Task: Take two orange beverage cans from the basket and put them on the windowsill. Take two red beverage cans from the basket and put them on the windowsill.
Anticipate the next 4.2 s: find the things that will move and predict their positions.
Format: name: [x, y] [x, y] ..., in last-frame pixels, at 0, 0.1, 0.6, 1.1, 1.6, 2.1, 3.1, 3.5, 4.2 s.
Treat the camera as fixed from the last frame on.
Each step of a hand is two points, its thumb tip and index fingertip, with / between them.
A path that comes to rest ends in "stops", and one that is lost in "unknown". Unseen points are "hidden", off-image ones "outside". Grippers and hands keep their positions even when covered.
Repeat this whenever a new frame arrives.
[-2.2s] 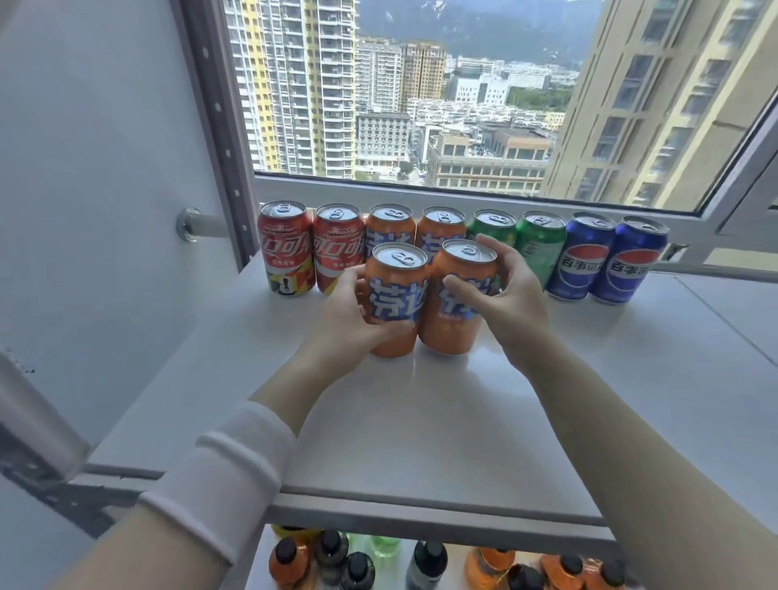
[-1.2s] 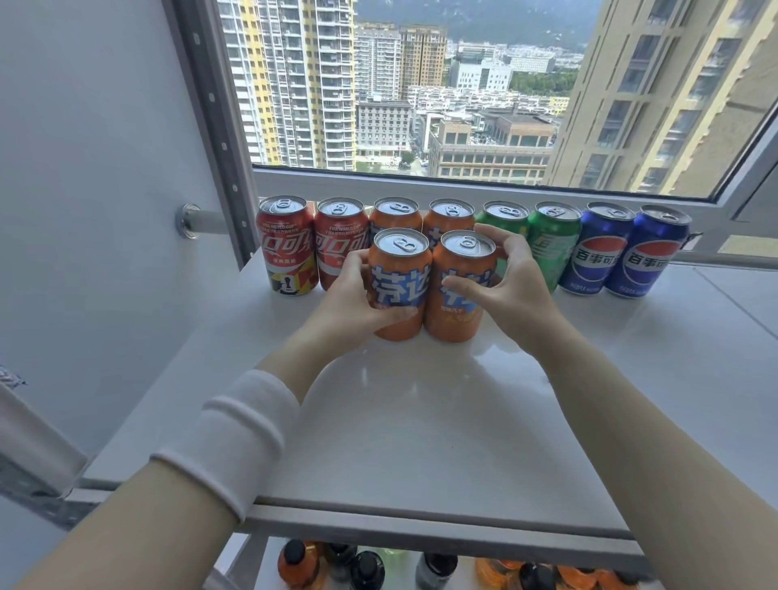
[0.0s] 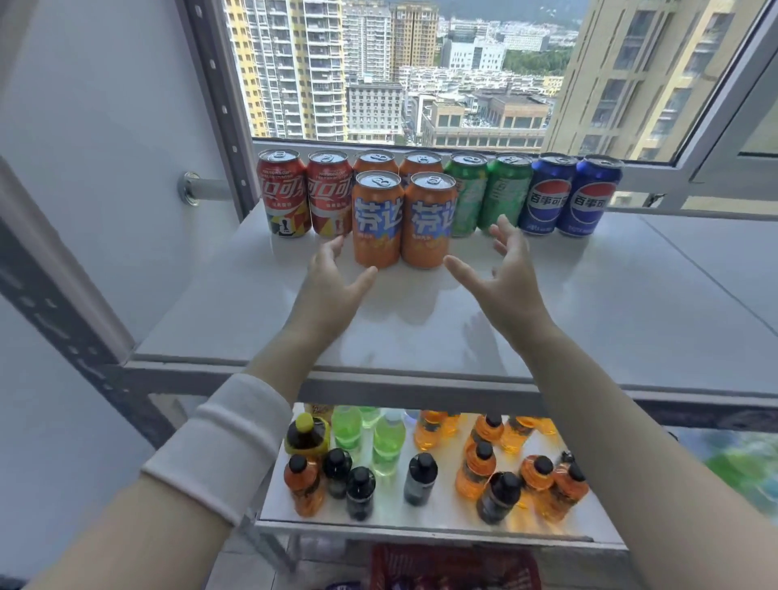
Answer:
left hand: [375, 267]/[340, 236] [379, 287]/[343, 252] [481, 505]/[444, 429] outside outside outside outside outside outside
right hand: [445, 258]/[500, 216] [457, 281]/[508, 233] [553, 547]/[585, 457] outside outside outside outside/[458, 583] outside/[456, 584] outside

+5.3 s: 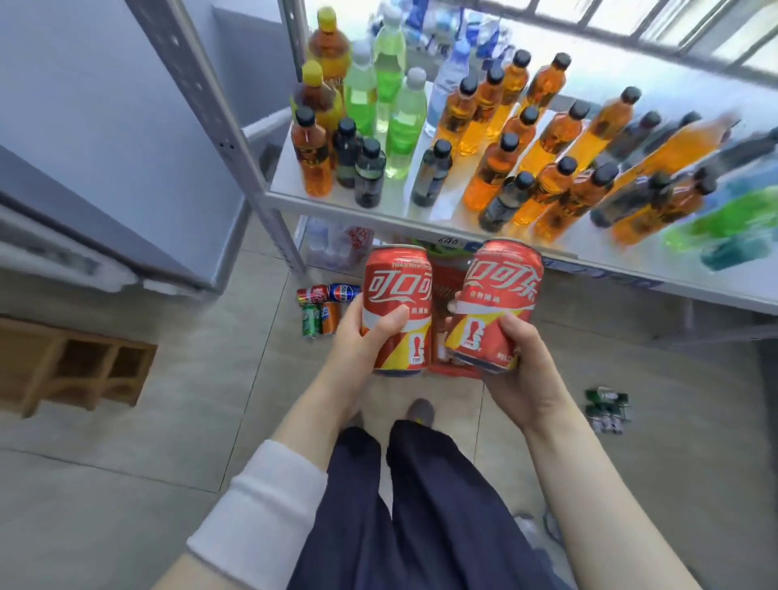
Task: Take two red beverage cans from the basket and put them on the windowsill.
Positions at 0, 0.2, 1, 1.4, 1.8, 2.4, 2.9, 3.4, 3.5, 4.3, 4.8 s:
red Coca-Cola can: [396, 309] [390, 270] outside outside outside outside outside outside outside outside outside
red Coca-Cola can: [492, 305] [486, 273] outside outside outside outside outside outside outside outside outside
left hand: [412, 318]/[403, 294] [415, 284]/[400, 256] outside outside unknown
right hand: [500, 319]/[461, 295] [508, 269]/[455, 257] outside unknown

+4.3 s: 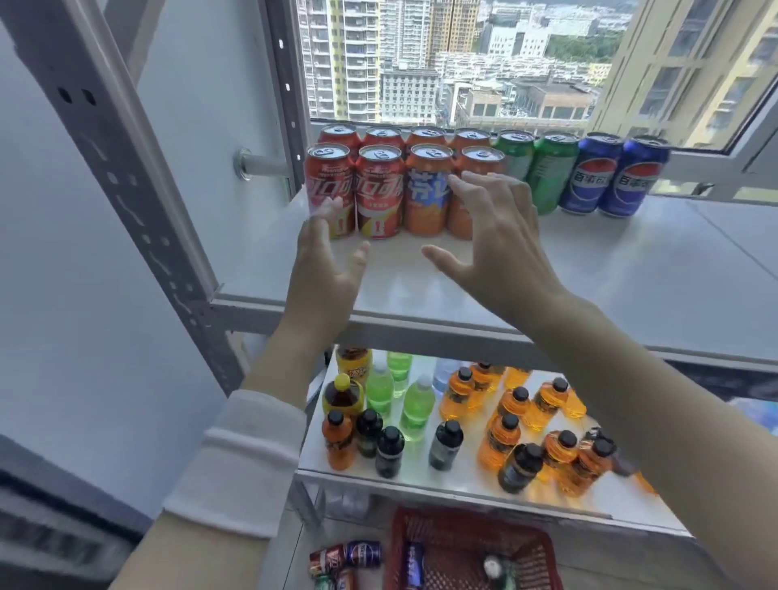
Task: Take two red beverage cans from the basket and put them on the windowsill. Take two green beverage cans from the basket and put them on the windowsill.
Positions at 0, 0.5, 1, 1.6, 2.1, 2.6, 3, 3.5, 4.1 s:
left hand: [362, 240]/[337, 196] [504, 420]/[482, 354] outside/[503, 544] outside/[560, 583] outside outside outside [523, 586]/[508, 588] [504, 578]/[493, 580]
right hand: [422, 245]/[456, 175] [571, 467]/[597, 382] outside outside outside outside outside outside outside

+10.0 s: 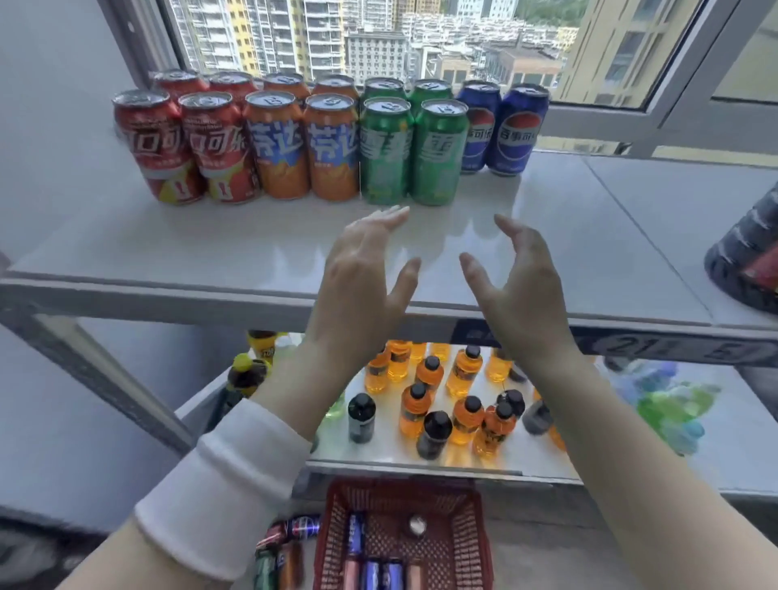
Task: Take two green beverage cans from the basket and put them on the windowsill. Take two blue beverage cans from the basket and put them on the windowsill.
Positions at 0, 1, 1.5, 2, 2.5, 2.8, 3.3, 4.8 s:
blue Pepsi can: [372, 575] [372, 575] [372, 575] [372, 575] [374, 579] [379, 581] [382, 577] [422, 524]
blue Pepsi can: [393, 575] [393, 575] [393, 575] [393, 575] [396, 583] [401, 583] [405, 577] [497, 539]
left hand: [413, 255]/[400, 211] outside outside [376, 589]/[371, 583] [378, 584]/[368, 581] [384, 574]/[372, 580] [390, 578]/[386, 573] [449, 540]/[416, 493]
right hand: [464, 252]/[497, 211] outside outside [387, 586]/outside [387, 578]/[407, 576] [388, 580]/[401, 576] [390, 574]/[402, 570] [479, 542]/[489, 502]

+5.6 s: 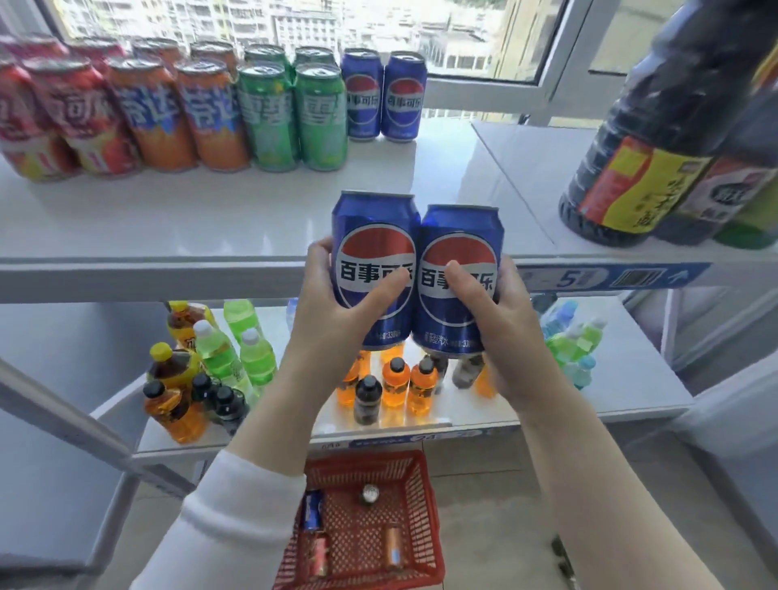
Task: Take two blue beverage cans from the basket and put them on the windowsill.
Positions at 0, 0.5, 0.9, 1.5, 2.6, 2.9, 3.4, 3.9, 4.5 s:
blue Pepsi can: [376, 269] [367, 221] [388, 183] [404, 137] [389, 149] [376, 142] [378, 141] [384, 134] [384, 134]
blue Pepsi can: [456, 280] [442, 236] [458, 197] [460, 146] [440, 142] [427, 137] stops
left hand: [404, 277]/[370, 247] [378, 216]/[359, 182] [402, 178]/[375, 139] [426, 134]/[397, 47] [414, 127]/[412, 70] [401, 126]/[397, 67] [401, 131]/[395, 57] [380, 148]/[361, 83] [332, 291]/[313, 238]
right hand: [444, 272]/[447, 253] [416, 211]/[431, 201] [434, 173]/[454, 157] [446, 142]/[463, 116] [429, 137]/[452, 95] [416, 134]/[438, 93] [416, 135]/[446, 91] [417, 155]/[474, 111] [397, 281]/[436, 227]

